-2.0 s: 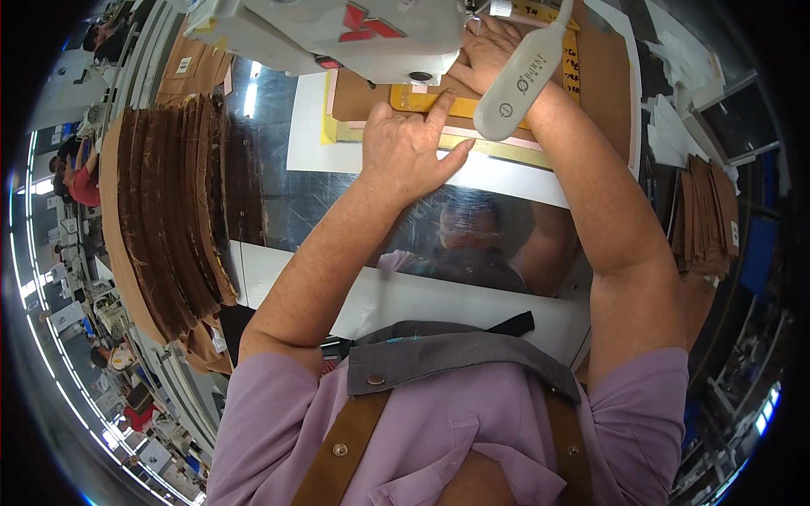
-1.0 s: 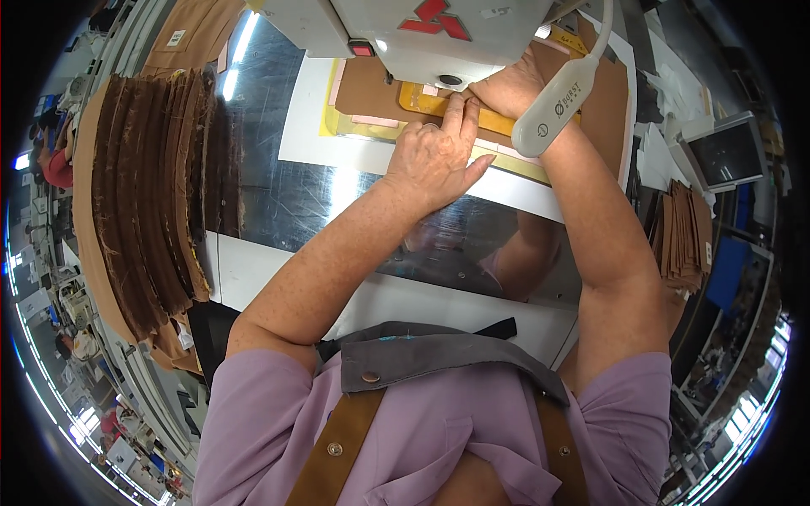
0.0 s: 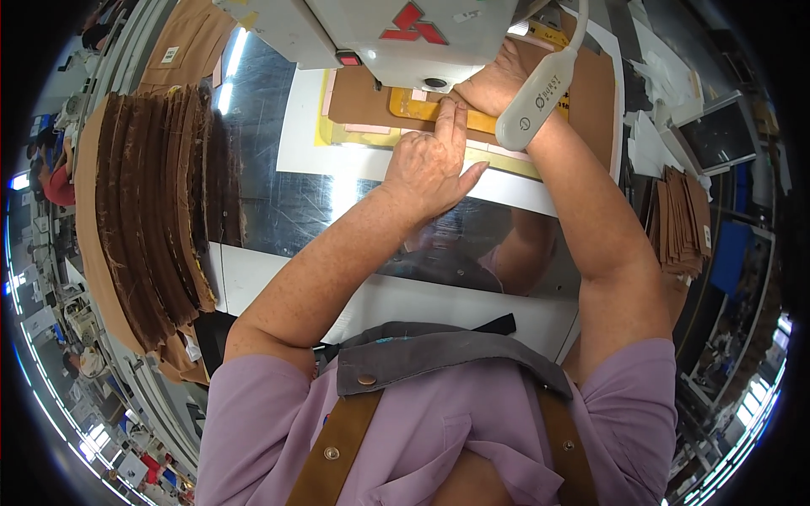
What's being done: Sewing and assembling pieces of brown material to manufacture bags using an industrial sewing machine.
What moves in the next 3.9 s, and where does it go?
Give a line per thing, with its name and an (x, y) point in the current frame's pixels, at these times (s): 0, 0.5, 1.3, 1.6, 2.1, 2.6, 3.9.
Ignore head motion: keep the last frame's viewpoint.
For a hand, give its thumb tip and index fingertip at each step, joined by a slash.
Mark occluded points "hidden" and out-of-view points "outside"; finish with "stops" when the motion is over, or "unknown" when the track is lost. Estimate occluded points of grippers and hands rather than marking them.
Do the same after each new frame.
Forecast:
brown fabric panel with labeled pocket: (487, 73) (477, 104) (477, 150) (479, 153) (475, 155) (471, 154) (480, 154)
left hand: (479, 164)/(457, 116) (456, 198)/(448, 146) (440, 253)/(440, 199) (434, 235)/(437, 190) (426, 199)/(423, 172) (434, 156)/(434, 110) (481, 162)/(485, 113)
right hand: (439, 72)/(450, 37) (448, 86)/(443, 59) (442, 136)/(438, 105) (441, 143)/(436, 104) (439, 142)/(432, 107) (481, 155)/(488, 127) (523, 153)/(533, 132)

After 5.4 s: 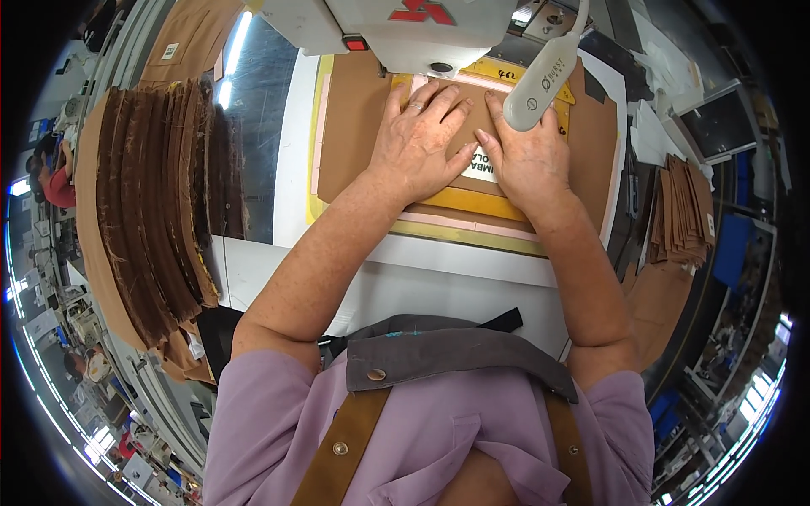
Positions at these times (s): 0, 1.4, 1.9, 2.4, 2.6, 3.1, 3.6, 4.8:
brown fabric panel with labeled pocket: (471, 142) (460, 135) (434, 130) (401, 128) (386, 125) (379, 122) (368, 125) (363, 130)
left hand: (469, 145)/(467, 105) (447, 143)/(441, 106) (406, 134)/(402, 97) (370, 130)/(364, 93) (356, 128)/(349, 91) (385, 116)/(388, 88) (417, 123)/(428, 92) (420, 125)/(428, 99)
right hand: (481, 138)/(491, 107) (471, 135)/(479, 104) (463, 139)/(475, 100) (437, 138)/(456, 97) (430, 137)/(449, 96) (413, 137)/(426, 96) (443, 148)/(444, 116) (496, 122)/(503, 94)

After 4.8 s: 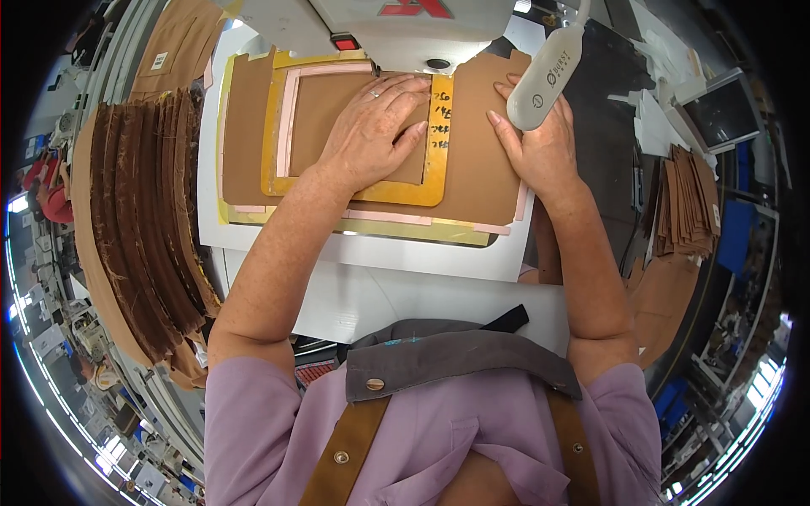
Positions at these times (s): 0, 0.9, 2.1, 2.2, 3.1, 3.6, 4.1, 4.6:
brown fabric panel with labeled pocket: (361, 132) (366, 132) (362, 129) (362, 130) (365, 132) (367, 131) (366, 114) (364, 85)
left hand: (420, 124)/(426, 97) (422, 129)/(431, 99) (417, 137)/(426, 113) (417, 137)/(426, 113) (405, 149)/(421, 117) (405, 149)/(420, 119) (410, 143)/(423, 107) (409, 133)/(420, 104)
right hand: (497, 117)/(503, 88) (492, 85)/(515, 89) (429, 198)/(426, 183) (429, 198)/(426, 183) (422, 198)/(430, 186) (421, 195)/(432, 185) (429, 177)/(433, 166) (431, 148)/(429, 127)

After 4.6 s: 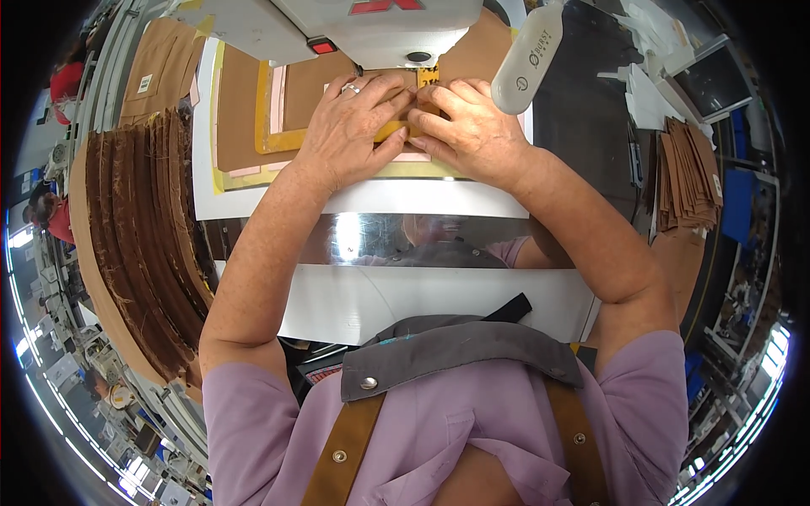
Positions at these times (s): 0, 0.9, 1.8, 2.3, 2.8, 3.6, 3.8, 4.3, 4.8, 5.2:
brown fabric panel with labeled pocket: (348, 86) (348, 59) (386, 59) (478, 51) (505, 68) (541, 246) (541, 246) (541, 246) (502, 220) (493, 218)
left hand: (398, 129)/(406, 99) (385, 99)/(392, 74) (273, 98)/(250, 83) (335, 87)/(326, 91) (347, 111)/(329, 118) (396, 268)/(374, 232) (429, 263)/(413, 207) (412, 253)/(398, 198) (399, 251)/(380, 192) (367, 232)/(354, 211)
right hand: (422, 142)/(417, 120) (431, 97)/(435, 79) (507, 75)/(534, 49) (549, 74)/(561, 67) (583, 110)/(587, 92) (605, 245)/(632, 221) (566, 241)/(584, 212) (524, 221)/(540, 174) (578, 204)/(606, 179) (583, 213)/(596, 211)

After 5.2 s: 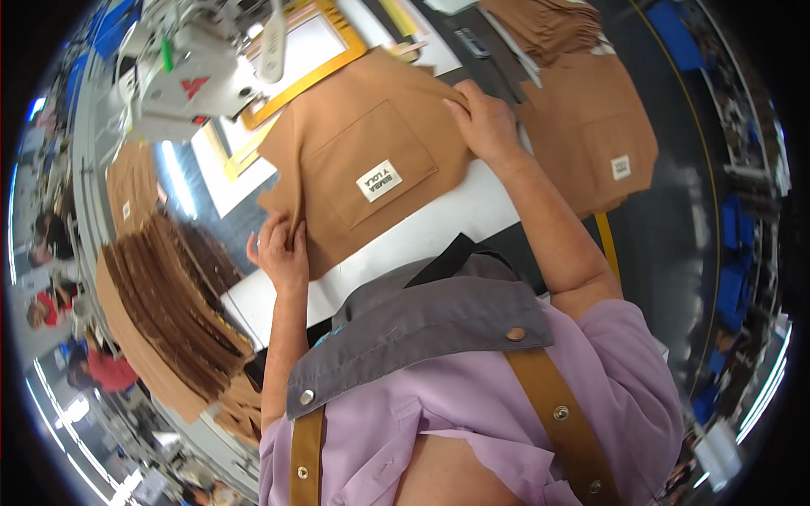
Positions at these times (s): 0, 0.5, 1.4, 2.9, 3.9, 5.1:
brown fabric panel with labeled pocket: (367, 154) (604, 131) (589, 118) stops
white paper sheet: hidden hidden outside (243, 72) (267, 61) (256, 88)
left hand: (303, 224)/(287, 215) (374, 233)/(368, 219) (293, 255)/(289, 249) (326, 144)/(298, 118) (326, 135)/(285, 113) (326, 109)/(277, 93)
right hand: (445, 103)/(456, 94) (680, 111)/(688, 107) outside (327, 131)/(318, 93) (345, 107)/(353, 68) (363, 86)/(376, 52)

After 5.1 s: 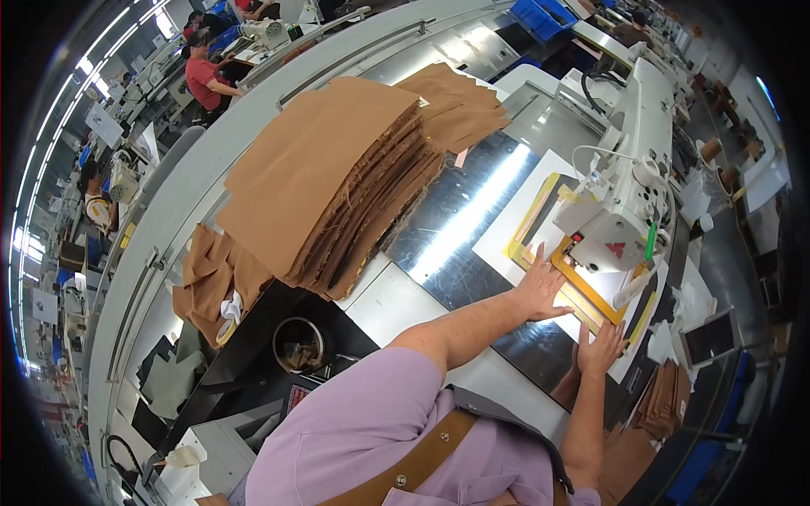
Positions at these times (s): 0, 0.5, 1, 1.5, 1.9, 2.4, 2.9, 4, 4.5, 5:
plain brown fabric panel: (310, 164) (310, 164) (309, 153) (308, 159) (496, 278) (524, 362) (525, 384) (517, 351) (532, 336) (562, 274)
left hand: (569, 313)/(572, 266) (536, 282)/(526, 236) (343, 166)/(332, 156) (326, 142)/(322, 139) (500, 357)/(507, 354) (462, 324)/(473, 292) (510, 345)/(522, 329) (523, 261)/(521, 253) (531, 229)/(532, 219) (503, 195)/(504, 184)
right hand: (584, 327)/(608, 322) (585, 327)/(613, 324) (594, 324)/(619, 322) (580, 354)/(596, 344) (573, 341)/(534, 320) (585, 400)/(592, 392) (559, 357)/(568, 328) (600, 337)/(601, 341) (617, 310)/(617, 316) (638, 247)/(642, 250)

